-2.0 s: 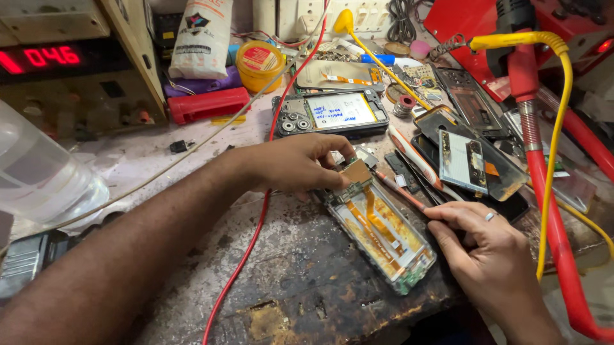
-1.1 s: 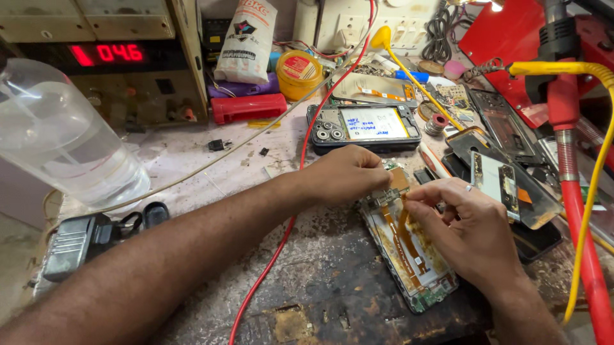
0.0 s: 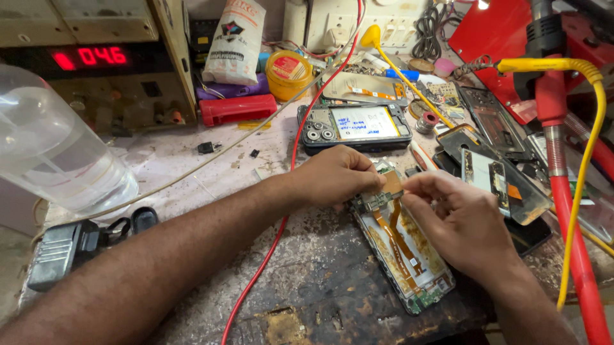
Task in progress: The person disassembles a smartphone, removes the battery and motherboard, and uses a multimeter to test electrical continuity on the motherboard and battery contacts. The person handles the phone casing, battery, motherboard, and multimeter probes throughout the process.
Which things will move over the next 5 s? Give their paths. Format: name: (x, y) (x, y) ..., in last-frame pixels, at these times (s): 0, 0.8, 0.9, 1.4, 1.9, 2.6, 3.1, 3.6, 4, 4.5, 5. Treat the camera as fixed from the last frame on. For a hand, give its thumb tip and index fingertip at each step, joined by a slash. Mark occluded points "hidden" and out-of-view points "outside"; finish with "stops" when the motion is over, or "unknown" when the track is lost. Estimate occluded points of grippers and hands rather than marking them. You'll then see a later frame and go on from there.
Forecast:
opened phone chassis with orange flex cables: (399, 244) (435, 283) (435, 283) (435, 283) (435, 283) (424, 268) (410, 298) (419, 291) (426, 256) (411, 249) (382, 243)
green phone motherboard: (382, 190) (414, 192) (419, 198) (420, 203) (422, 204) (400, 203) (364, 231) (371, 231) (374, 215) (372, 209) (357, 211)
small orange screwdriver: hidden hidden hidden hidden hidden hidden (423, 230) (434, 211) (415, 210) stops
left hand: (381, 182)/(376, 195) (403, 219)/(398, 200) (413, 223)/(406, 196) (414, 224)/(413, 197) (415, 225)/(412, 199) (396, 214)/(392, 184) (367, 247)/(376, 220) (345, 271)/(384, 211) (359, 255)/(379, 188) (359, 252)/(385, 180) (344, 252)/(367, 183)
right hand: (409, 204)/(411, 191) (428, 207)/(427, 188) (433, 207)/(433, 190) (438, 214)/(440, 196) (438, 215)/(447, 192) outside/(563, 343) (448, 263)/(453, 251) (446, 237)/(456, 223) (441, 273)/(451, 246) (391, 235)/(388, 223) (447, 200)/(446, 188)

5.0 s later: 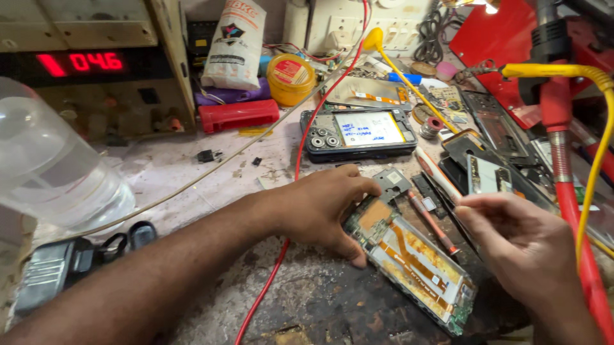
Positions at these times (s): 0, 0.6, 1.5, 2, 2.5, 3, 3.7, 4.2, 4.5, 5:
opened phone chassis with orange flex cables: (411, 264) (414, 289) (411, 279) (414, 283) (415, 279) (418, 280) (424, 288) (429, 297) (433, 299) (421, 306)
green phone motherboard: (369, 221) (365, 248) (367, 248) (370, 251) (371, 249) (372, 248) (374, 254) (378, 258) (378, 261) (377, 265)
dark metal tweezers: (449, 213) (445, 208) (425, 312) (405, 303) (396, 305) (400, 306) (398, 305) (399, 307) (417, 301) (466, 333)
left hand: (358, 265)/(378, 192) (348, 298)/(378, 220) (347, 285)/(375, 230) (354, 284)/(375, 233) (354, 282)/(375, 233) (355, 283)/(375, 233) (361, 287)/(379, 234) (367, 290)/(379, 239) (364, 297)/(382, 245) (384, 313)/(392, 246)
right hand: (462, 210)/(460, 197) (468, 235)/(475, 234) (400, 313)/(403, 305) (382, 318)/(391, 309) (384, 314)/(388, 307) (390, 317)/(395, 306) (385, 333)/(382, 312) (394, 338)/(388, 310) (406, 332)/(406, 305) (446, 321)/(442, 298)

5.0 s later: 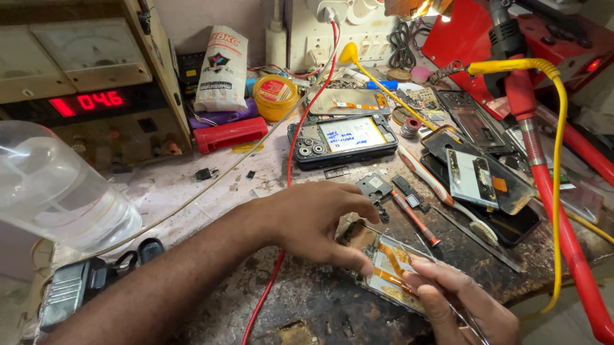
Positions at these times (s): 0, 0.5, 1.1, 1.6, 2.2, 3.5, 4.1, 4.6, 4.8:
green phone motherboard: (359, 240) (358, 258) (376, 254) (404, 256) (414, 249) (418, 212) (387, 176) (365, 145) (356, 140)
dark metal tweezers: (451, 299) (438, 313) (448, 309) (471, 303) (496, 301) (523, 270) (463, 190) (450, 175) (442, 178)
left hand: (367, 277)/(372, 224) (345, 295)/(356, 236) (375, 287)/(388, 219) (400, 306)/(394, 244) (408, 257)/(392, 260) (401, 222)/(389, 230) (360, 176)/(367, 177) (341, 151)/(350, 155) (334, 144)/(338, 144)
right hand: (427, 285)/(423, 267) (400, 293)/(408, 273) (405, 291)/(415, 276) (420, 277)/(435, 257) (436, 287)/(445, 247) (462, 246)/(472, 236) (420, 190)/(428, 186) (420, 187)/(431, 181) (403, 193)/(415, 189)

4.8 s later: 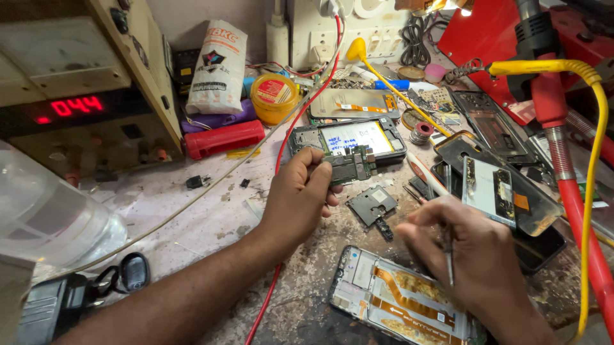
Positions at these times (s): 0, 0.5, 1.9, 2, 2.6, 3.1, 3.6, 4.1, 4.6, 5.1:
opened phone chassis with orange flex cables: (403, 301) (403, 301) (406, 311) (406, 313) (413, 318) outside outside outside (429, 276) (413, 258)
green phone motherboard: (349, 167) (380, 212) (385, 187) stops
dark metal tweezers: (448, 240) (490, 263) (476, 270) stops
white and blue phone battery: (489, 191) (489, 191) (489, 191) (489, 191) (489, 187) (403, 289) (406, 272) (369, 287) (314, 291) (322, 288)
left hand: (328, 165)/(334, 164) (356, 210)/(359, 204) (368, 343)/(392, 273) (365, 339)/(394, 269) (390, 300)/(394, 231) outside/(451, 264) (427, 284)/(416, 251) (397, 260)/(399, 261) (356, 287)/(362, 280) (357, 287)/(362, 270)
right hand: (405, 228)/(419, 224) (447, 236)/(457, 229) (456, 330)/(464, 257) (466, 289)/(471, 250) (488, 218)/(498, 198) (425, 332)/(437, 310) (442, 298)/(439, 262) (433, 291)/(430, 261) (424, 305)/(444, 269) (516, 283)/(521, 265)

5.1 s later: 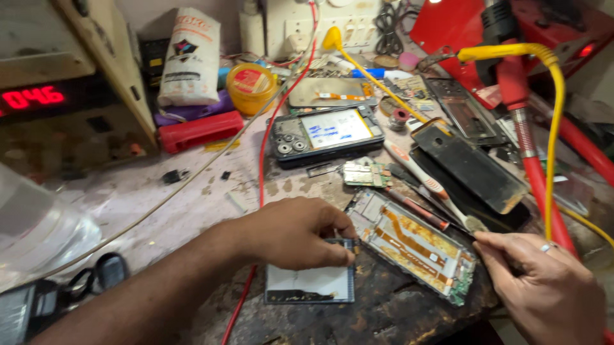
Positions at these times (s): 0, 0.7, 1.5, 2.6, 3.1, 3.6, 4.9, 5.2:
dark metal tweezers: (443, 213) (444, 264) (441, 256) (434, 247) (434, 250) (439, 249) (441, 252) (441, 254)
white and blue phone battery: (310, 274) (305, 267) stops
left hand: (346, 261)/(349, 247) (342, 239)/(343, 245) (338, 237)/(335, 246) (339, 236)/(339, 244) (338, 237)/(338, 245) (338, 236)/(332, 250) (339, 238)/(335, 250) (340, 238)/(339, 249)
right hand: (485, 250)/(488, 233) (433, 273)/(444, 256) (399, 239)/(419, 230) (384, 239)/(403, 233) (383, 243)/(402, 234) (389, 242)/(407, 234) (388, 245)/(407, 237) (387, 246)/(406, 239)

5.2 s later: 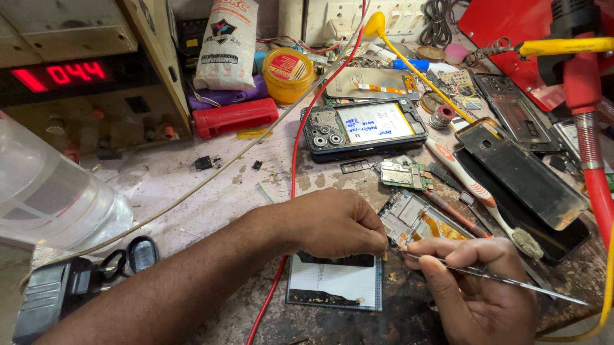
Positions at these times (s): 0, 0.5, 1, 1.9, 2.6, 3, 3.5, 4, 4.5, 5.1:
dark metal tweezers: (493, 277) (492, 278) (490, 280) (511, 211) (489, 232) stops
white and blue phone battery: (335, 277) (336, 277) (336, 277) (360, 283) (409, 280) (416, 315) (411, 316) (419, 320) (424, 328) (421, 328)
clear plastic spray bottle: (52, 190) (52, 190) (52, 190) (52, 190) (52, 190) (52, 190) (52, 190) (30, 192) (153, 168) (153, 168)
left hand: (381, 249)/(375, 260) (379, 248)/(375, 257) (380, 250)/(373, 260) (382, 255)/(388, 241) (401, 248)/(396, 227) (392, 290)/(372, 259) (433, 269)/(410, 242) (106, 212)/(20, 194) (65, 220)/(82, 181) (83, 220)/(59, 213)
right hand: (432, 263)/(456, 258) (430, 265)/(455, 260) (429, 265)/(453, 262) (509, 237)/(517, 212) outside/(461, 293) outside/(425, 309) outside/(424, 312) outside/(437, 321) outside/(436, 325) outside/(432, 324)

